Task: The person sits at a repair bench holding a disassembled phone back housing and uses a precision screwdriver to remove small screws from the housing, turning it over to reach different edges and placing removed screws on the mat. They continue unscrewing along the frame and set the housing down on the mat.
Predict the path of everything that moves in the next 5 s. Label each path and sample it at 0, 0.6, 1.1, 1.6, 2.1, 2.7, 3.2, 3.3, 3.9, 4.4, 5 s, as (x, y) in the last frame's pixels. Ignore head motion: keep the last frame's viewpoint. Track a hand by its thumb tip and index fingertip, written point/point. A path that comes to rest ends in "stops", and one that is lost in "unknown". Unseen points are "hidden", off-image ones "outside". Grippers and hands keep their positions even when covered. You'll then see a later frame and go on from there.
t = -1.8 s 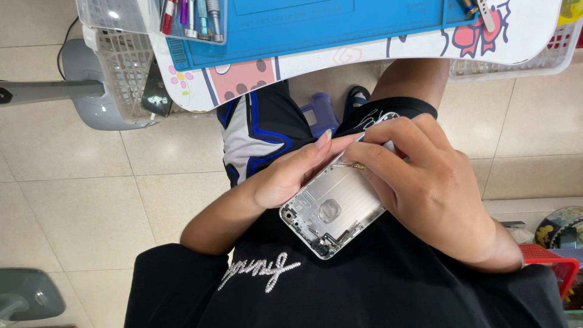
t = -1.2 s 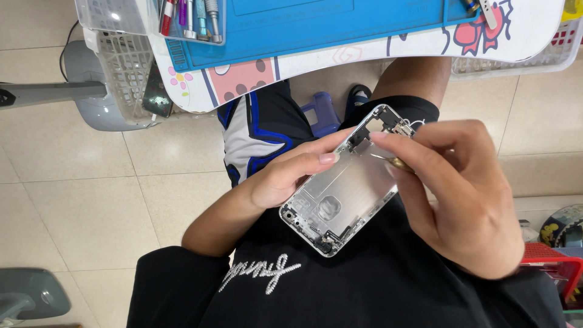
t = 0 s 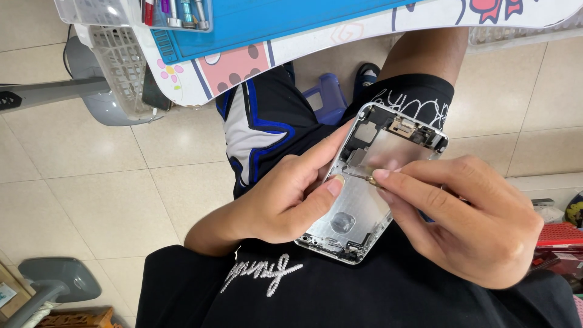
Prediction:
silver phone back housing: (367, 182) (368, 184) (366, 197) (359, 232) (364, 240) (368, 236) (369, 236) (369, 236) (367, 238) stops
gold precision screwdriver: (377, 183) (375, 183) (424, 195) (446, 210) (436, 221) (437, 217) (439, 216) (439, 216) (432, 220) (432, 227) (429, 226)
left hand: (337, 185)/(356, 118) (338, 183)/(356, 118) (338, 194)/(359, 119) (340, 210)/(395, 156) (349, 220)/(381, 189) (347, 215)/(368, 185) (341, 222)/(362, 177) (342, 221)/(362, 176) (340, 226)/(365, 178) (349, 219)/(370, 182) (348, 208)/(371, 186)
right hand: (384, 187)/(384, 169) (383, 189)/(384, 179) (393, 201)/(382, 186) (418, 223)/(406, 211) (422, 231)/(423, 216) (425, 231)/(422, 214) (424, 232)/(422, 213) (423, 233)/(421, 214) (413, 230)/(413, 215) (423, 245)/(413, 224) (418, 244)/(406, 222)

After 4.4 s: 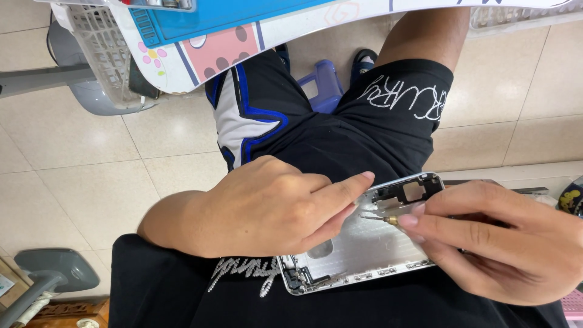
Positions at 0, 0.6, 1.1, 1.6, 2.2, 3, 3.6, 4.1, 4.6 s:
silver phone back housing: (364, 237) (361, 234) (357, 230) (375, 203) (383, 216) (392, 216) (382, 213) (375, 211) (377, 211)
gold precision screwdriver: (433, 221) (430, 221) (438, 216) (471, 181) (468, 166) (463, 171) (453, 180) (441, 184) (442, 185)
left hand: (346, 213)/(368, 174) (344, 202)/(369, 178) (338, 193)/(370, 180) (345, 161)/(374, 155) (343, 181)/(375, 154) (352, 230)/(353, 182) (351, 185)/(373, 155) (352, 185)/(368, 161) (353, 187)/(366, 156)
right hand: (423, 240)/(413, 219) (417, 239)/(405, 217) (421, 223)/(420, 203) (456, 176)/(473, 158) (461, 167)/(466, 146) (449, 168)/(457, 148) (441, 176)/(449, 155) (431, 182)/(441, 163) (428, 183)/(438, 166)

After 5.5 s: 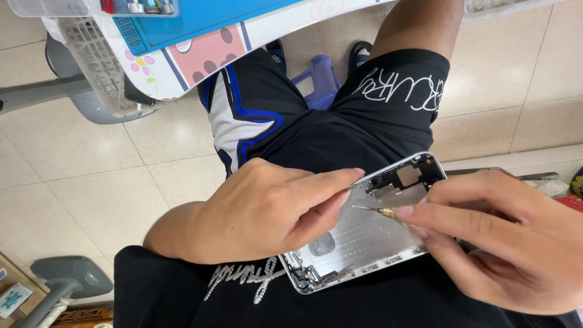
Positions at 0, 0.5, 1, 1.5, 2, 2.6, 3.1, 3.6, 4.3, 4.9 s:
silver phone back housing: (364, 225) (363, 225) (364, 228) (365, 228) (367, 226) (374, 212) (380, 171) (379, 151) (375, 168) outside
gold precision screwdriver: (419, 217) (418, 213) (418, 214) (418, 212) (417, 210) (405, 204) (386, 174) (381, 167) (389, 176) (407, 134)
left hand: (341, 200)/(360, 170) (344, 202)/(357, 169) (343, 206)/(357, 172) (344, 208)/(356, 174) (345, 206)/(355, 171) (343, 194)/(352, 159) (336, 162)/(340, 131) (334, 153)/(331, 124) (336, 169)/(344, 121) outside
right hand: (422, 233)/(411, 210) (426, 236)/(414, 208) (428, 234)/(416, 207) (427, 231)/(417, 204) (417, 228)/(413, 204) (404, 223)/(404, 208) (394, 189)/(395, 176) (377, 169)/(384, 151) (386, 177)/(392, 157) (388, 131)/(394, 117)

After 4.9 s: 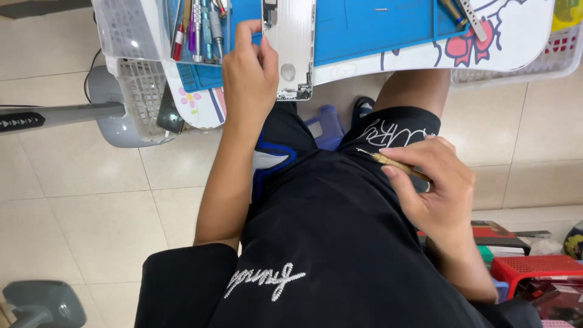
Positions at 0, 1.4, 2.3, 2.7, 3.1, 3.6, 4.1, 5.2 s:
silver phone back housing: (289, 41) (291, 28) stops
gold precision screwdriver: (401, 167) (405, 186) (392, 203) (388, 208) (388, 205) (389, 207) (399, 193) (404, 149)
left hand: (267, 41)/(261, 29) (371, 197)/(360, 164) (354, 207)/(350, 195) (348, 209)/(347, 200) (352, 205)/(347, 197) (352, 213)/(348, 201) (303, 98)/(289, 68) (308, 79)/(242, 17)
right hand: (386, 164)/(391, 152) (393, 186)/(392, 168) (381, 207)/(379, 189) (377, 211)/(375, 193) (381, 211)/(378, 191) (378, 213)/(378, 192) (389, 198)/(386, 181) (390, 167)/(383, 147)

